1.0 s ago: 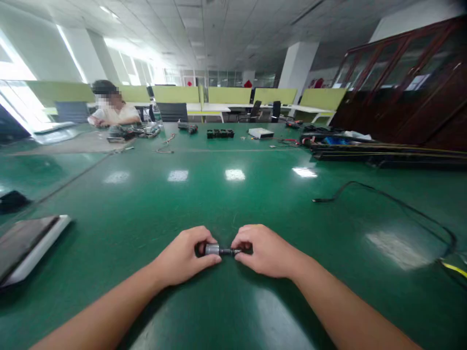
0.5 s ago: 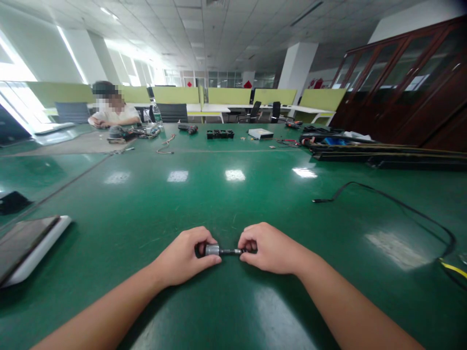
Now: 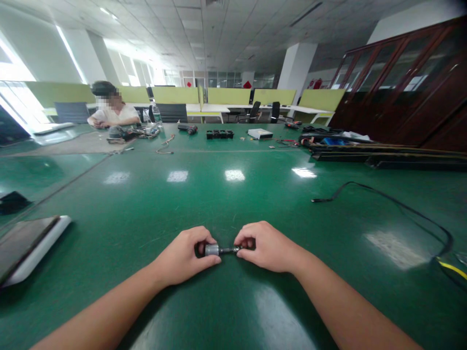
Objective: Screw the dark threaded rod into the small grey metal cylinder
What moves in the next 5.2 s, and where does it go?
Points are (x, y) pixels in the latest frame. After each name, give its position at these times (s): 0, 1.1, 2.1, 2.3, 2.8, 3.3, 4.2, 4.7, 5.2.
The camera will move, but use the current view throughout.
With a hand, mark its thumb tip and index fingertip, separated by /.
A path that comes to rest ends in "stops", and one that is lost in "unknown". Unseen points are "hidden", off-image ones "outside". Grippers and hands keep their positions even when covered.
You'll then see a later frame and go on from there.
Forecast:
dark threaded rod: (242, 250) (230, 252) (234, 253) (235, 253) (239, 252) (243, 250) (233, 250) stops
right hand: (240, 255)/(236, 252) (224, 259)/(221, 254) (228, 258)/(226, 256) (230, 259)/(228, 257) (235, 258)/(232, 256) (240, 257)/(236, 254) (228, 256)/(222, 248) (225, 259)/(221, 254) (225, 257)/(220, 255)

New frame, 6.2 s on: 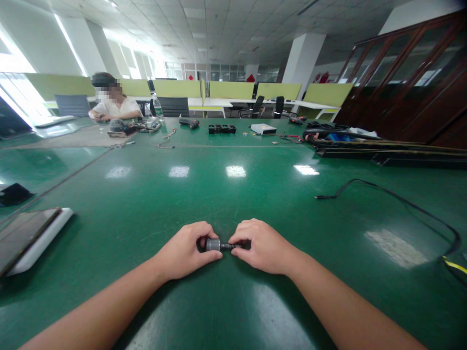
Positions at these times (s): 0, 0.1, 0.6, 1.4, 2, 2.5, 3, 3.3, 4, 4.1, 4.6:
dark threaded rod: (238, 246) (239, 246) (251, 241) (233, 244) (234, 245) (238, 246) (240, 247) (241, 247) (247, 246) (248, 245) (253, 241)
right hand: (234, 251)/(228, 249) (235, 251)/(230, 250) (251, 247)/(245, 246) (225, 251)/(221, 247) (229, 251)/(224, 249) (235, 253)/(229, 250) (239, 252)/(233, 251) (240, 252)/(233, 251) (244, 251)/(237, 249) (245, 252)/(239, 249) (252, 249)/(245, 246)

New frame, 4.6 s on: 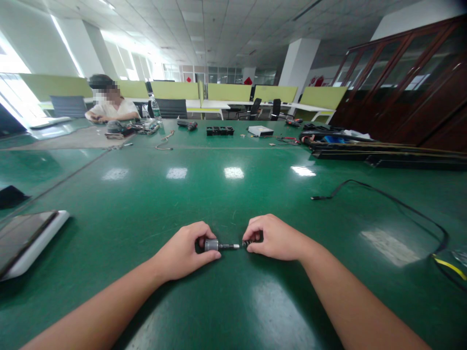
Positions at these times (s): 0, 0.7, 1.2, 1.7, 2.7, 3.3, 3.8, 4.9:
dark threaded rod: (251, 242) (231, 244) (232, 246) (232, 245) (235, 244) (238, 244) (241, 243) (250, 239)
right hand: (250, 249)/(244, 246) (223, 246)/(221, 245) (228, 252)/(221, 249) (228, 251)/(223, 248) (232, 251)/(227, 248) (236, 250)/(231, 247) (238, 249)/(234, 247) (248, 244)/(244, 242)

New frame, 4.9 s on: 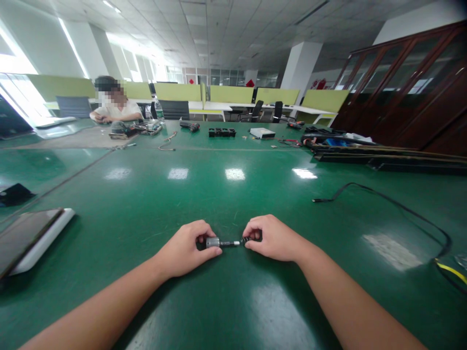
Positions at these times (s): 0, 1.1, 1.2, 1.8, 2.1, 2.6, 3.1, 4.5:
dark threaded rod: (251, 239) (232, 246) (232, 246) (234, 247) (236, 247) (238, 246) (239, 247) (247, 243)
right hand: (249, 244)/(245, 242) (225, 253)/(221, 248) (225, 253)/(221, 248) (229, 253)/(224, 249) (231, 253)/(226, 249) (234, 254)/(229, 249) (236, 254)/(233, 249) (240, 250)/(239, 246)

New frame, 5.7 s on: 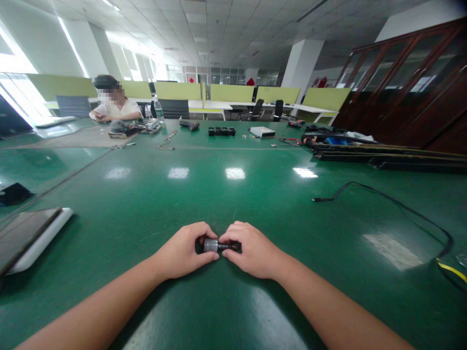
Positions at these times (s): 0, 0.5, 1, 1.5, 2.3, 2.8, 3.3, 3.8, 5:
dark threaded rod: (231, 246) (231, 245) (232, 246) (234, 246) (235, 246) (240, 246) (250, 239) (233, 246) (230, 244)
right hand: (225, 253)/(219, 248) (225, 251)/(220, 247) (228, 251)/(222, 247) (229, 251)/(222, 247) (235, 251)/(227, 248) (238, 252)/(233, 249) (247, 245)/(243, 242) (228, 249)/(223, 247) (225, 251)/(219, 248)

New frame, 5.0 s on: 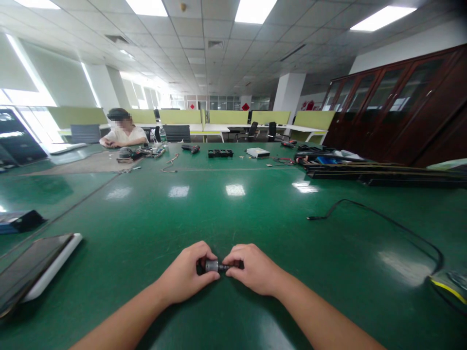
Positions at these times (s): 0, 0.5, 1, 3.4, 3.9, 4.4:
smartphone: (31, 267) (31, 267) (31, 267) hidden hidden (49, 249)

